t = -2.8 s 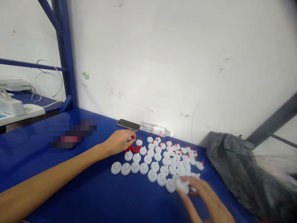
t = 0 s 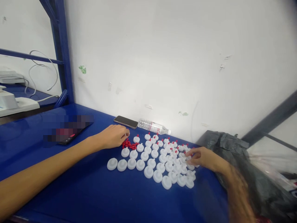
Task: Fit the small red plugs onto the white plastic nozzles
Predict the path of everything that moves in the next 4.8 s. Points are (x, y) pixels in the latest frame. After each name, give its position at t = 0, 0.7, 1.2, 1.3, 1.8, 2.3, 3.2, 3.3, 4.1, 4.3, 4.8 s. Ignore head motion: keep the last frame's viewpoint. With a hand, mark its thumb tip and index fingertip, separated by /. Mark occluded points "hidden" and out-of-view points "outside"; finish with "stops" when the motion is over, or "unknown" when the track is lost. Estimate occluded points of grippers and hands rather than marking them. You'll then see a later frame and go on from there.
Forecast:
white plastic nozzle: (188, 157) (184, 147) (165, 140) (154, 144) (150, 146) (149, 148) (182, 150) (182, 149) hidden hidden hidden
white plastic nozzle: hidden hidden hidden hidden hidden hidden hidden hidden hidden (167, 148) (152, 146)
small red plug: hidden hidden hidden hidden (145, 145) (144, 145) (185, 146) (184, 147) hidden hidden hidden
left hand: (127, 135)/(127, 138) (129, 137)/(128, 140) (137, 135)/(139, 133) (140, 138)/(143, 137) (142, 146)/(146, 145) (143, 145)/(142, 147) (124, 133)/(125, 137) (125, 135)/(125, 138) (127, 137)/(126, 140) (130, 134)/(131, 136) (143, 138)/(142, 139)
right hand: (188, 160)/(186, 158) (186, 144)/(188, 148) (163, 141)/(165, 134) (151, 149)/(155, 139) (146, 152)/(149, 142) (145, 151)/(149, 145) (181, 146)/(183, 148) (183, 151)/(183, 152) (173, 146)/(171, 146) (167, 148)/(166, 150) (150, 148)/(149, 143)

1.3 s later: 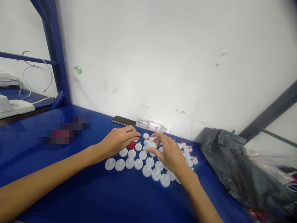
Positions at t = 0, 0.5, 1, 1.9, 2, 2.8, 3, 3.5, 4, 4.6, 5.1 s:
white plastic nozzle: (151, 143) (147, 145) (146, 146) (180, 148) (180, 147) hidden hidden hidden hidden hidden hidden
white plastic nozzle: hidden hidden hidden hidden hidden hidden (165, 147) (149, 145) (147, 145) stops
small red plug: hidden (142, 144) (142, 145) (182, 144) (181, 145) hidden hidden hidden hidden hidden hidden
left hand: (137, 138)/(140, 136) (139, 145)/(143, 144) (140, 144)/(140, 146) (121, 133)/(123, 137) (122, 135)/(123, 138) (125, 137)/(124, 140) (128, 133)/(129, 136) (140, 137)/(139, 138) (144, 140)/(143, 142) (143, 141)/(142, 142) (142, 142)/(141, 148)
right hand: (148, 148)/(152, 137) (143, 151)/(146, 141) (142, 150)/(146, 144) (179, 144)/(181, 146) (180, 148)/(181, 150) (170, 144)/(169, 144) (164, 147)/(164, 148) (147, 147)/(147, 142) (143, 148)/(146, 144) stops

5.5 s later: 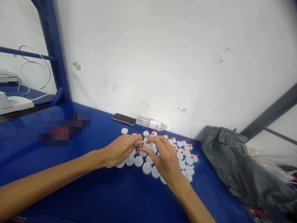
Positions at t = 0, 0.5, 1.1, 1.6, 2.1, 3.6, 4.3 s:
white plastic nozzle: (146, 144) (148, 142) (165, 142) (167, 142) hidden hidden hidden
white plastic nozzle: hidden hidden (161, 154) (161, 154) (160, 152) (148, 147) (146, 144)
small red plug: (142, 142) (155, 140) (167, 138) (167, 139) hidden hidden hidden
left hand: (140, 141)/(137, 151) (141, 140)/(136, 148) (123, 135)/(123, 137) (120, 136)/(120, 138) (121, 137)/(119, 138) (140, 146)/(143, 145) (139, 141)/(139, 143)
right hand: (142, 148)/(145, 142) (145, 145)/(144, 139) (164, 138)/(164, 138) (161, 139)/(161, 140) (156, 147)/(155, 148) (144, 150)/(146, 144) (144, 148)/(144, 138)

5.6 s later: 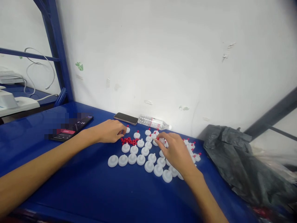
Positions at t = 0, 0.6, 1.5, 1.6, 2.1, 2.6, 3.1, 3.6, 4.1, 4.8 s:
white plastic nozzle: hidden (156, 148) (153, 142) (152, 141) (147, 144) (147, 140) (148, 142) (146, 140) (155, 140) hidden
small red plug: hidden hidden hidden (133, 130) (143, 139) (142, 138) (142, 138) hidden hidden hidden
right hand: (158, 140)/(157, 140) (159, 145)/(159, 148) (150, 145)/(148, 141) (151, 144)/(147, 141) (146, 149)/(144, 143) (149, 146)/(147, 145) (152, 146)/(146, 149) (152, 146)/(142, 148) (162, 144)/(149, 138) (152, 145)/(147, 141)

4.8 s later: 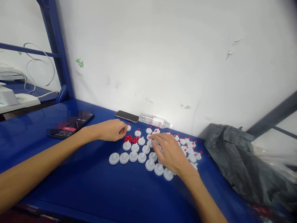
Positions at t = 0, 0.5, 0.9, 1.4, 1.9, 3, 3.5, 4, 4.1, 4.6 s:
white plastic nozzle: (142, 141) (144, 139) (150, 142) (149, 140) (150, 139) (141, 138) (142, 145) stops
white plastic nozzle: hidden hidden hidden hidden hidden (148, 150) (148, 150) (148, 150) (147, 151) (150, 142)
small red plug: hidden (137, 130) (142, 134) (141, 133) (144, 137) (142, 134) (144, 141) stops
left hand: (122, 134)/(122, 137) (138, 130)/(137, 132) (144, 133)/(143, 135) (143, 133)/(143, 135) (144, 136)/(145, 137) (140, 134)/(144, 136) (137, 131)/(140, 133) unknown
right hand: (153, 143)/(148, 140) (144, 145)/(140, 139) (148, 143)/(143, 141) (148, 143)/(143, 139) (146, 144)/(148, 133) (158, 135)/(155, 132) (153, 141)/(153, 143) (149, 149)/(150, 150) (149, 150)/(150, 151) (153, 144)/(151, 143)

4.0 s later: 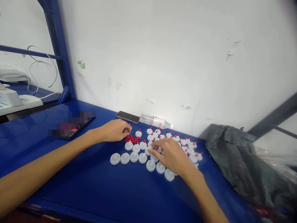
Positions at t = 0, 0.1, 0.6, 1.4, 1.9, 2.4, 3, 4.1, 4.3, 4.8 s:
white plastic nozzle: (148, 151) (148, 151) (151, 143) (152, 141) (152, 144) (151, 144) (151, 141) (158, 149) hidden hidden
small red plug: hidden hidden hidden (136, 130) (147, 143) (145, 142) (146, 140) hidden hidden hidden
right hand: (150, 150)/(151, 150) (150, 151)/(151, 151) (154, 144)/(152, 144) (149, 146)/(154, 141) (147, 148)/(152, 142) (147, 150)/(150, 143) (148, 145)/(146, 138) (148, 148)/(148, 147) (144, 150)/(141, 146) (138, 157)/(132, 151)

